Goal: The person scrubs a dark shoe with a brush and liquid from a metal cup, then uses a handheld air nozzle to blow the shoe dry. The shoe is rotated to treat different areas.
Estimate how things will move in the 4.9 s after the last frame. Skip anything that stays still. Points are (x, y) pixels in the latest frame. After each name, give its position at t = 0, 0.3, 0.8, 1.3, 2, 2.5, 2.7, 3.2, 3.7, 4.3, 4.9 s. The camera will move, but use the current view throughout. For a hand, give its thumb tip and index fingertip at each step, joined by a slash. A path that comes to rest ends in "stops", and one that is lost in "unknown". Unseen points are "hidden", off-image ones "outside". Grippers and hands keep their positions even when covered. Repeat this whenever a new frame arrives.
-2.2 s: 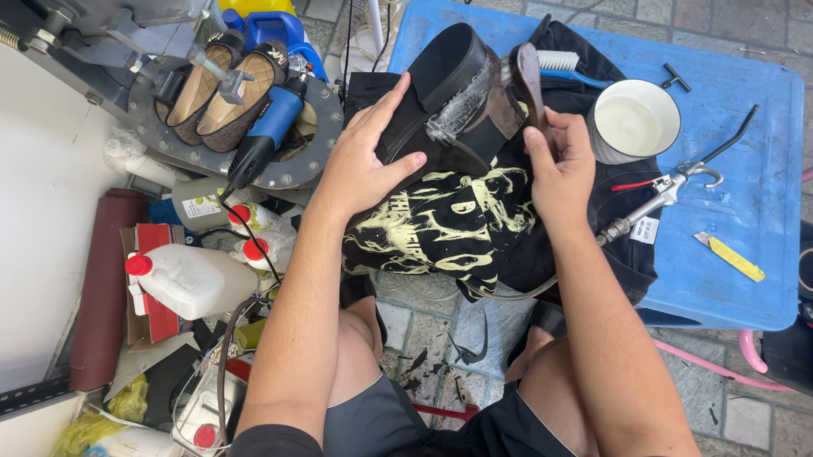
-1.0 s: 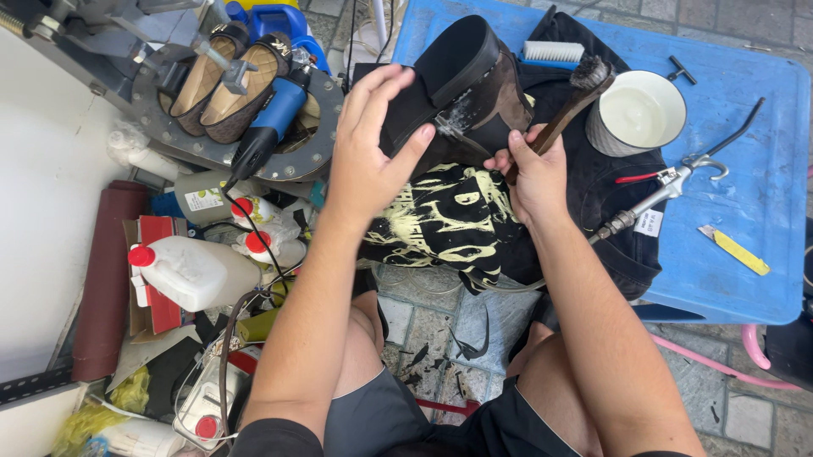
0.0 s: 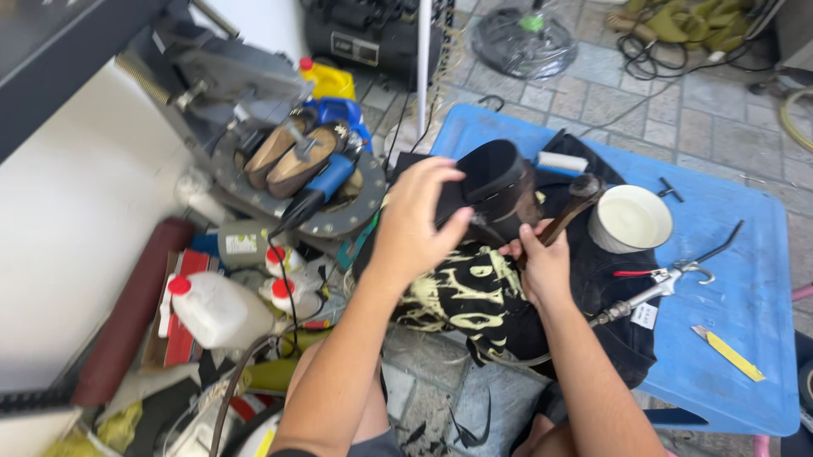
dark brown suede ankle boot: (480, 203) (488, 209) (488, 206) (490, 199) (491, 196) (494, 192) (496, 194) (486, 190) stops
wooden-handled shoe brush: (567, 213) (574, 218) (657, 236) (657, 231) (662, 235) (671, 214) (673, 227) (547, 228) (539, 227) (528, 230) (535, 207)
right hand: (523, 227)/(537, 228) (534, 239)/(545, 238) (655, 257)/(675, 241) (656, 254)/(674, 249) (670, 258)/(688, 254) (666, 250)/(688, 240) (665, 251)/(689, 248) (524, 251)/(547, 234) (517, 246)/(537, 234) (512, 245)/(524, 235) (518, 240)/(540, 216)

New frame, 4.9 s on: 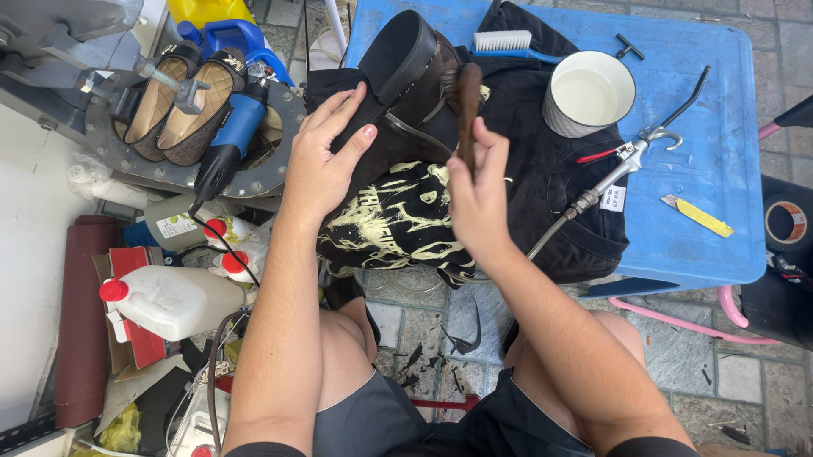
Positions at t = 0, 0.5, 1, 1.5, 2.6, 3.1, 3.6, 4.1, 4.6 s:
wooden-handled shoe brush: (467, 114) (433, 156) (472, 111) (476, 78) (612, 112) (499, 111) (461, 93) (465, 92) (466, 75)
right hand: (454, 159)/(474, 124) (434, 202)/(442, 164) (464, 157)/(478, 118) (477, 131)/(488, 87) (618, 137)/(633, 116) (512, 154)/(509, 125) (441, 156)/(465, 104) (469, 157)/(471, 101) (472, 138)/(475, 84)

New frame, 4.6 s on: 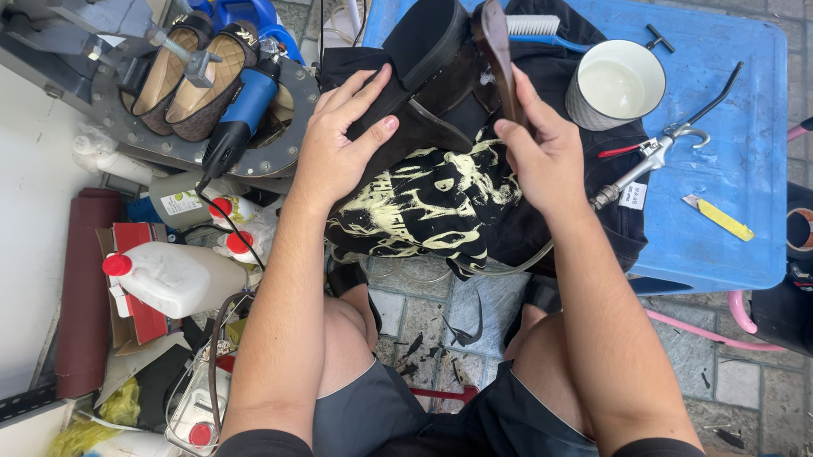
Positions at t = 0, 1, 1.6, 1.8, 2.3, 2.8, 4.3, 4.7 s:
dark brown suede ankle boot: (423, 86) (414, 86) (411, 86) (409, 88) (412, 93) (407, 100) (411, 96) (424, 100)
wooden-handled shoe brush: (500, 61) (486, 91) (489, 102) (479, 97) (472, 95) (458, 108) (484, 99) (635, 86)
left hand: (398, 125)/(387, 70) (391, 122)/(382, 70) (390, 122)/(380, 70) (382, 111)/(379, 71) (367, 119)/(379, 71) (375, 130)/(379, 70) (377, 136)/(381, 68) (380, 138)/(386, 70)
right hand: (501, 127)/(509, 71) (471, 151)/(497, 96) (478, 154)/(497, 107) (473, 153)/(495, 100) (477, 142)/(485, 92) (467, 150)/(471, 103) (473, 148)/(495, 110) (617, 135)/(652, 101)

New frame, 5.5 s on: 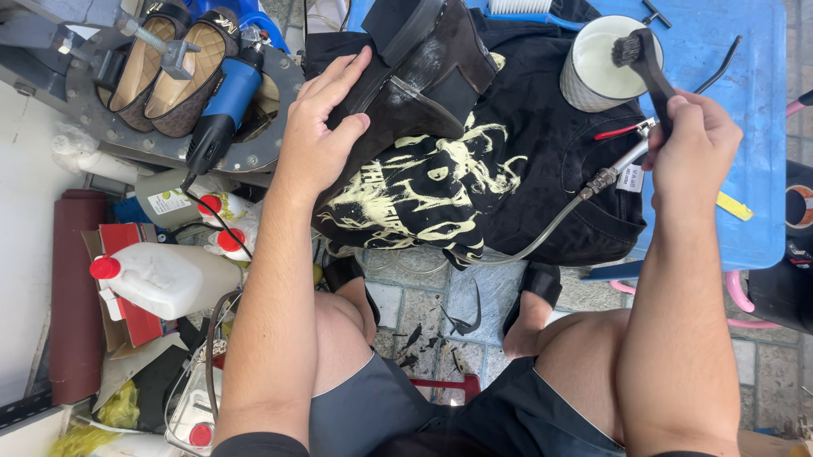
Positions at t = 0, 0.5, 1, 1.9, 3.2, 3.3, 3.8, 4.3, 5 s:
wooden-handled shoe brush: (652, 76) (646, 64) (550, 64) (488, 49) (506, 83) (518, 81) (517, 90) (554, 77) (647, 75)
right hand: (681, 92)/(662, 86) (651, 114)/(656, 85) (551, 117)/(563, 93) (500, 96)/(506, 70) (506, 123)/(520, 112) (514, 124)/(530, 110) (519, 129)/(534, 115) (563, 124)/(577, 105) (655, 122)/(665, 87)

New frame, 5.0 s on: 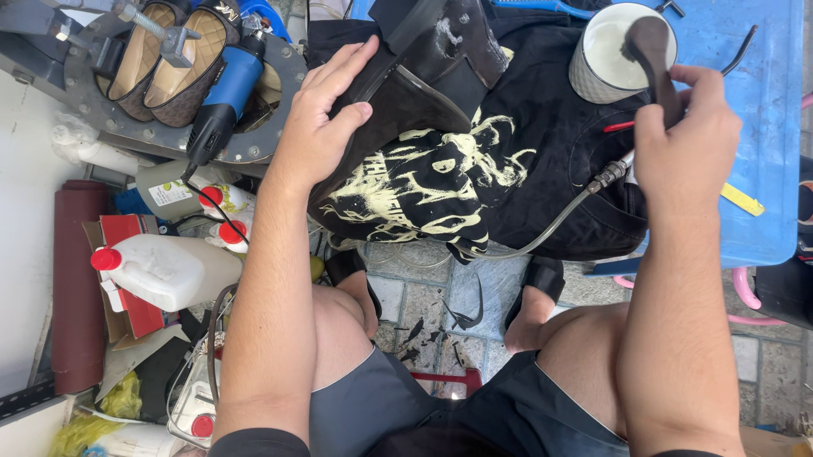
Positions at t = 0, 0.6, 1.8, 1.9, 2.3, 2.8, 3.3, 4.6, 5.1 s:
dark brown suede ankle boot: (412, 70) (404, 72) (398, 70) (399, 68) (402, 70) (395, 74) (400, 74) (411, 69) (411, 71)
wooden-handled shoe brush: (656, 66) (501, 78) (470, 67) (462, 76) (492, 65) (436, 82) (467, 65) (522, 86) (524, 76)
left hand: (366, 116)/(372, 43) (360, 113)/(362, 45) (358, 115)/(361, 44) (359, 116)/(362, 43) (362, 118)/(365, 45) (363, 118)/(365, 46) (355, 104)/(363, 43) (375, 110)/(367, 42) (374, 112)/(369, 44)
right hand: (663, 114)/(674, 78) (508, 127)/(519, 95) (462, 123)/(471, 106) (453, 129)/(470, 108) (482, 108)/(500, 98) (450, 126)/(463, 100) (474, 105)/(491, 78) (521, 126)/(543, 112) (523, 121)/(545, 109)

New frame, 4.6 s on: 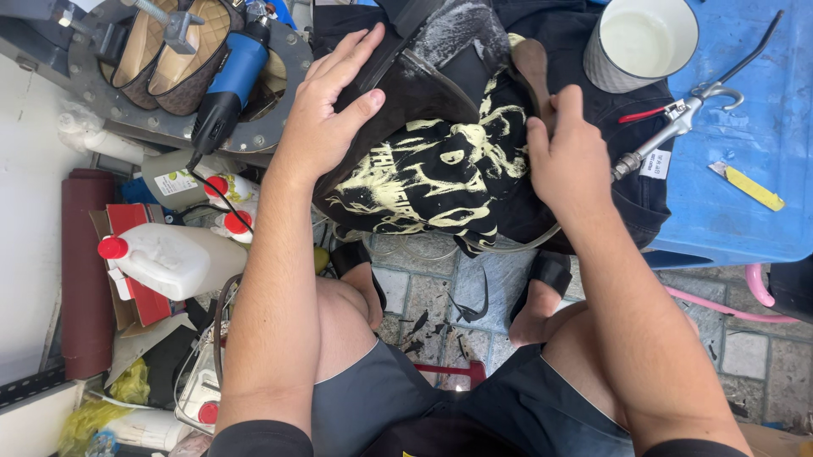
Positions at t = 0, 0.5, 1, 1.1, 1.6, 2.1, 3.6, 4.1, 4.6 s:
wooden-handled shoe brush: (536, 79) (538, 68) (509, 39) (516, 38) (543, 42) (511, 74) (519, 49) (504, 64) (532, 58)
left hand: (384, 102)/(377, 31) (383, 104)/(378, 33) (385, 113)/(381, 40) (385, 114)/(381, 41) (386, 109)/(382, 36) (384, 108)/(383, 39) (384, 114)/(382, 44) (384, 110)/(383, 42) (385, 122)/(393, 49)
right hand: (533, 120)/(557, 106) (536, 115)/(559, 103) (510, 82)/(526, 52) (516, 73)/(528, 47) (536, 77)/(550, 71) (497, 116)/(511, 112) (512, 92)/(535, 65) (496, 105)/(518, 96) (522, 100)/(539, 89)

